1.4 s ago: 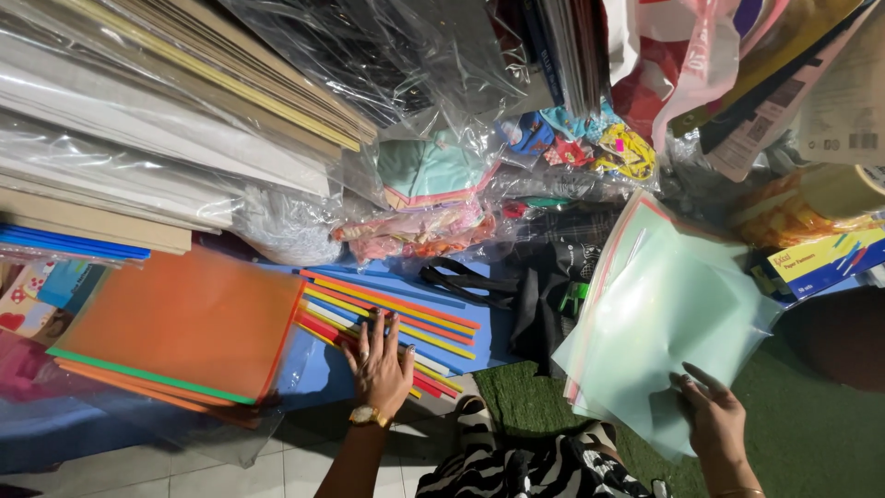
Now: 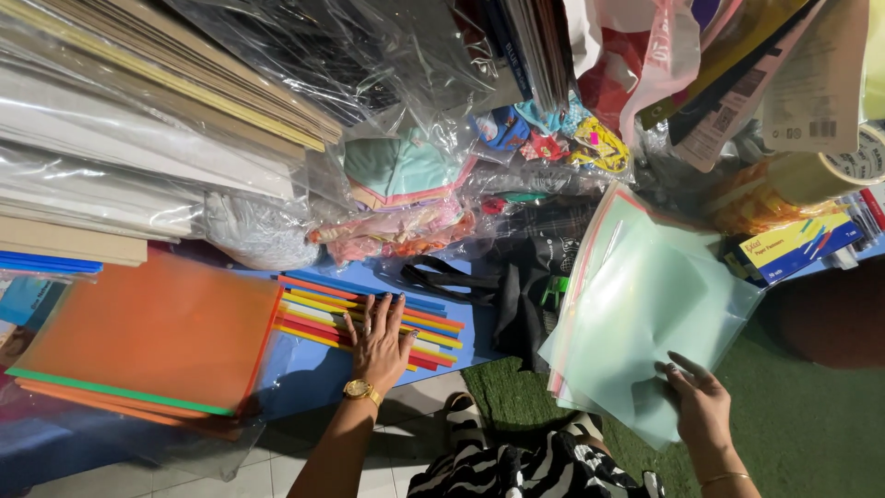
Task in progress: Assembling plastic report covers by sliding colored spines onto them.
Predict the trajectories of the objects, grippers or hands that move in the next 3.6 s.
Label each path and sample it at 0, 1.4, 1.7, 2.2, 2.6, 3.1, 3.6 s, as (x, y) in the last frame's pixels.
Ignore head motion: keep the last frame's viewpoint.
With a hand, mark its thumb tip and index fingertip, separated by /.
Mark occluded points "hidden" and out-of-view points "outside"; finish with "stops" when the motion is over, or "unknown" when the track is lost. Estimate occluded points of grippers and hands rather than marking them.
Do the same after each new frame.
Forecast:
pale green report cover: (657, 332) (638, 350) (660, 363) (669, 376) (626, 367) (652, 351) (662, 359)
stack of pastel report covers: (629, 307) (629, 307) (629, 307) (629, 307) (629, 307) (629, 307) (674, 350)
left hand: (413, 333)/(400, 296) (418, 341)/(407, 305) (417, 342)/(406, 306) (415, 342)/(404, 307) (419, 362)/(397, 331) (501, 368)/(495, 339) (601, 363)/(618, 322)
right hand: (673, 369)/(672, 354) (659, 395)/(656, 384) (686, 410)/(685, 395) (696, 424)/(692, 417) (662, 402)/(657, 396) (681, 394)/(691, 391) (660, 406)/(657, 389)

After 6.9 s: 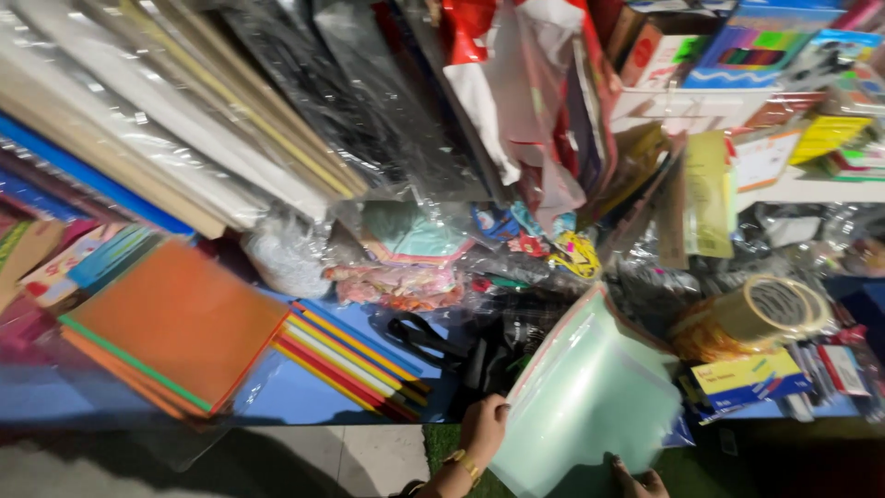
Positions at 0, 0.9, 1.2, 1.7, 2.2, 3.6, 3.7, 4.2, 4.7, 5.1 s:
translucent blue report cover: hidden hidden hidden hidden hidden (514, 327) (501, 321) (421, 313) (527, 377) (549, 392)
pale green report cover: (595, 412) (579, 432) (587, 437) (578, 425) (594, 428) (584, 424) (584, 423) (589, 429) (608, 428) (644, 416)
stack of pastel report covers: (581, 390) (572, 399) (581, 403) (587, 399) (604, 400) (595, 398) (594, 397) (585, 397) (584, 377) (584, 377)
left hand: (508, 405)/(506, 403) (485, 386)/(482, 393) (477, 378)/(472, 385) (488, 393)/(484, 386) (524, 415)/(513, 367) (477, 339)/(473, 344) (451, 329)/(456, 323) (358, 329)/(364, 316) (459, 380)/(465, 369) (480, 393)/(489, 384)
right hand: (615, 466)/(624, 473) (623, 471)/(626, 469) (630, 477)/(633, 474) (621, 469)/(620, 467) (634, 477)/(634, 478) (618, 466)/(621, 462) (615, 463)/(626, 465) (655, 474)/(645, 477) (657, 474)/(677, 487) (615, 434)/(614, 421)

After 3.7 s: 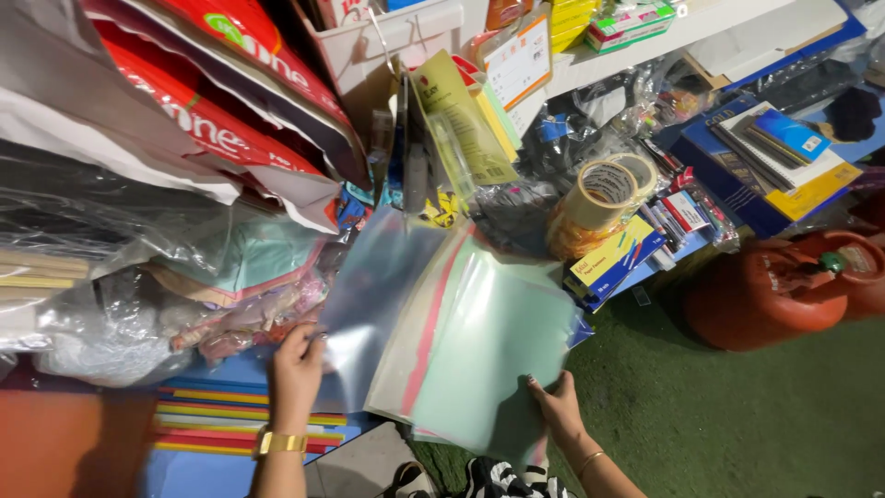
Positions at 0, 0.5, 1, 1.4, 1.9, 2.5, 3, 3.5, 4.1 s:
translucent blue report cover: (371, 307) (287, 337) (418, 346) (444, 349) (503, 351) (500, 357) (502, 357) stops
blue plastic spine: (242, 389) (242, 389) (242, 389) (242, 389) (242, 389) (242, 389) (252, 393) (256, 405) (218, 398)
pale green report cover: (492, 357) (493, 359) (501, 352) (510, 339) stops
left hand: (322, 340)/(325, 331) (220, 390)/(223, 372) (355, 383)/(359, 368) (378, 386)/(384, 373) (293, 410)/(289, 384) (293, 404)/(286, 399) (285, 394)/(286, 388) (286, 381)/(293, 371) (279, 374)/(280, 371)
right hand: (530, 377)/(543, 372) (564, 369)/(562, 372) (563, 369)/(585, 369) (513, 357)/(512, 344) (535, 371)/(530, 360) (527, 382)/(522, 372) stops

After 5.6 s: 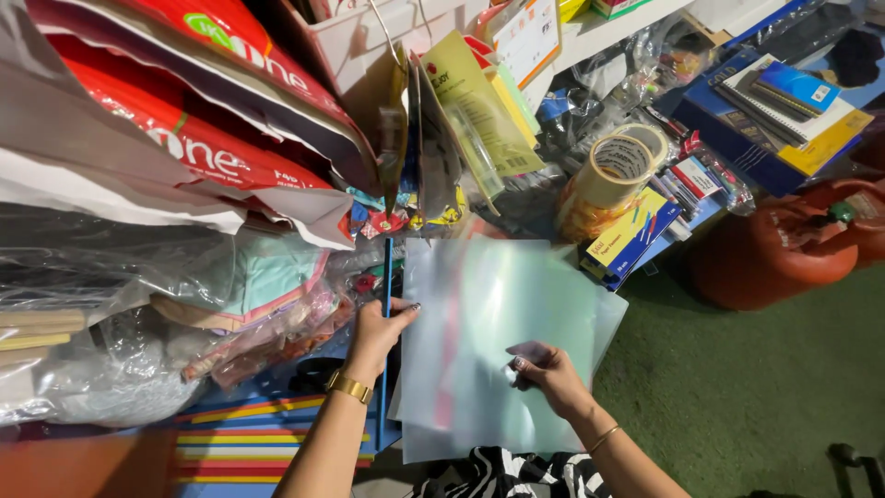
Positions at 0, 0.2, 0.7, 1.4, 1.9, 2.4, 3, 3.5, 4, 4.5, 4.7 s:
translucent blue report cover: (495, 349) (487, 352) (471, 383) (435, 405) (468, 418) (464, 417) (427, 452) (423, 471) (448, 458) (459, 457) (467, 452)
blue plastic spine: (384, 339) (386, 340) (419, 349) (306, 317) (313, 418) (302, 350) (320, 357) (319, 361) (322, 356) (332, 338) (375, 311)
left hand: (416, 311)/(413, 312) (420, 322)/(418, 322) (435, 362)/(431, 356) (285, 305)/(312, 302) (268, 365)/(287, 371) (278, 332)/(285, 329) (273, 323)/(276, 305) (263, 322)/(267, 299) (264, 317)/(290, 292) (293, 309)/(316, 291) (348, 281)/(367, 268)
right hand: (518, 358)/(510, 351) (510, 349)/(543, 299) (470, 321)/(472, 317) (466, 374)/(462, 365) (508, 374)/(499, 365) (460, 382)/(451, 372) (403, 425)/(411, 421) (403, 434)/(408, 429) (410, 436)/(416, 431) (426, 429)/(429, 422) (458, 407)/(460, 402)

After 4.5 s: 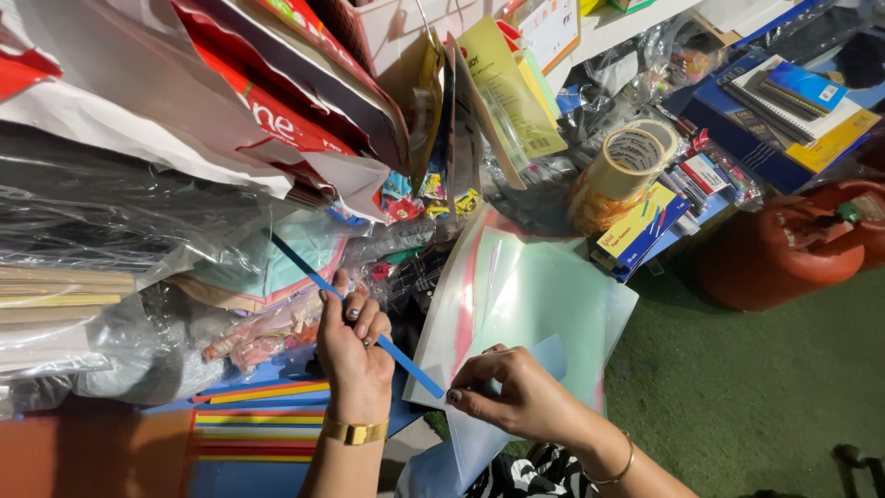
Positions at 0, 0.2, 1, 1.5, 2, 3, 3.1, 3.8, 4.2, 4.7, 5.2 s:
translucent blue report cover: (484, 429) (491, 425) (721, 422) (738, 380) (739, 354) (798, 346) (796, 346) (769, 364) (765, 363) (781, 347) (785, 350)
blue plastic spine: (358, 317) (397, 293) (679, 207) (729, 138) (725, 100) (655, 175) (658, 173) (707, 120) (726, 96) (716, 99) (723, 94)
left hand: (320, 289)/(341, 272) (372, 263)/(390, 252) (673, 176)/(701, 181) (733, 116)/(755, 127) (728, 83)/(749, 96) (653, 128)/(683, 129) (654, 125)/(686, 126) (693, 80)/(740, 79) (712, 68)/(762, 63) (700, 69)/(752, 64) (704, 67)/(761, 62)
right hand: (452, 401)/(454, 396) (482, 382)/(483, 378) (720, 345)/(711, 354) (734, 308)/(731, 308) (732, 286)/(734, 284) (767, 298)/(773, 298) (761, 297)/(767, 298) (741, 295)/(724, 297) (741, 294)/(734, 298) (762, 292)/(757, 294) (758, 294)/(751, 297)

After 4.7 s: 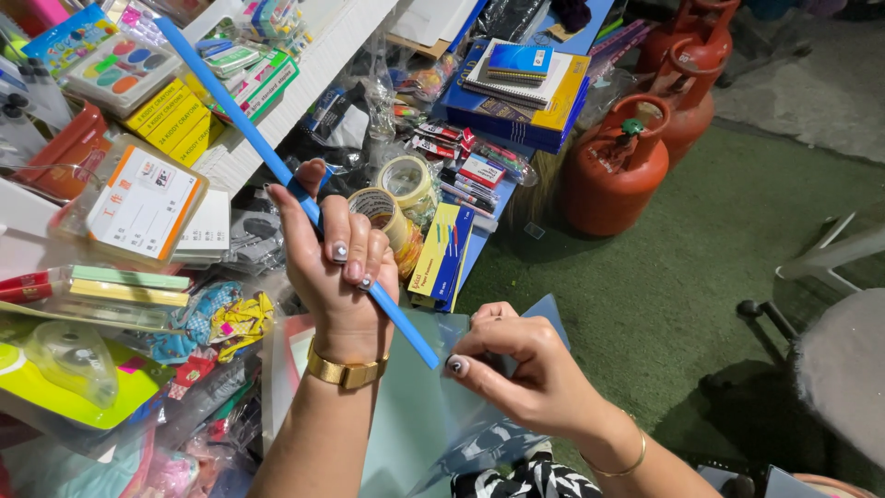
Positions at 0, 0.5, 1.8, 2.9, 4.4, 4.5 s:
translucent blue report cover: (491, 415) (494, 417) (496, 425) (497, 389) (487, 349) (487, 333)
blue plastic spine: (311, 208) (312, 201) (298, 202) (374, 182) (360, 205) (363, 206)
left hand: (270, 193)/(319, 162) (273, 189)/(323, 159) (260, 204)/(328, 182) (360, 192)/(388, 184) (373, 274)/(365, 254) (381, 276)/(373, 256)
right hand: (455, 364)/(456, 365) (450, 372)/(451, 372) (462, 367)/(464, 370) (410, 306)/(423, 300) (372, 189)/(382, 195) (367, 172)/(381, 180)

